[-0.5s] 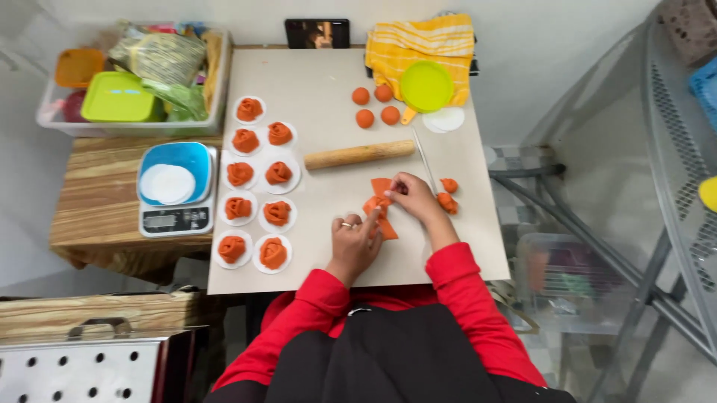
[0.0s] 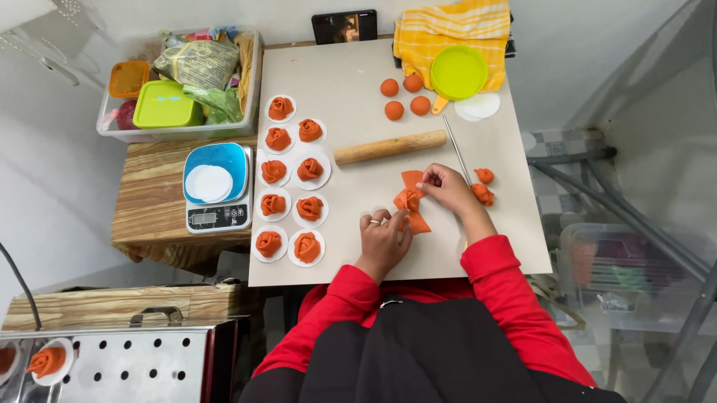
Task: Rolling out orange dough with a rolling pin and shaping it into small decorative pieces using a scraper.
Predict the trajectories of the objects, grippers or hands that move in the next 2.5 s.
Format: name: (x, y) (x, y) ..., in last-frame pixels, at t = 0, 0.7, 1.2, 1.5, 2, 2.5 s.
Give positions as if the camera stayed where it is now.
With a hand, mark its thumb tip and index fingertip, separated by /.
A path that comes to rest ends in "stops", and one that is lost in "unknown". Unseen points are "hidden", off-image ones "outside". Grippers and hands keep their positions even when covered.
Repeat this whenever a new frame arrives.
left hand: (407, 228)/(407, 213) (422, 228)/(402, 197) stops
right hand: (420, 188)/(422, 183) (419, 190)/(423, 185) (421, 191)/(414, 186) (419, 195)/(413, 189) (424, 193)/(420, 195) (426, 191)/(421, 200)

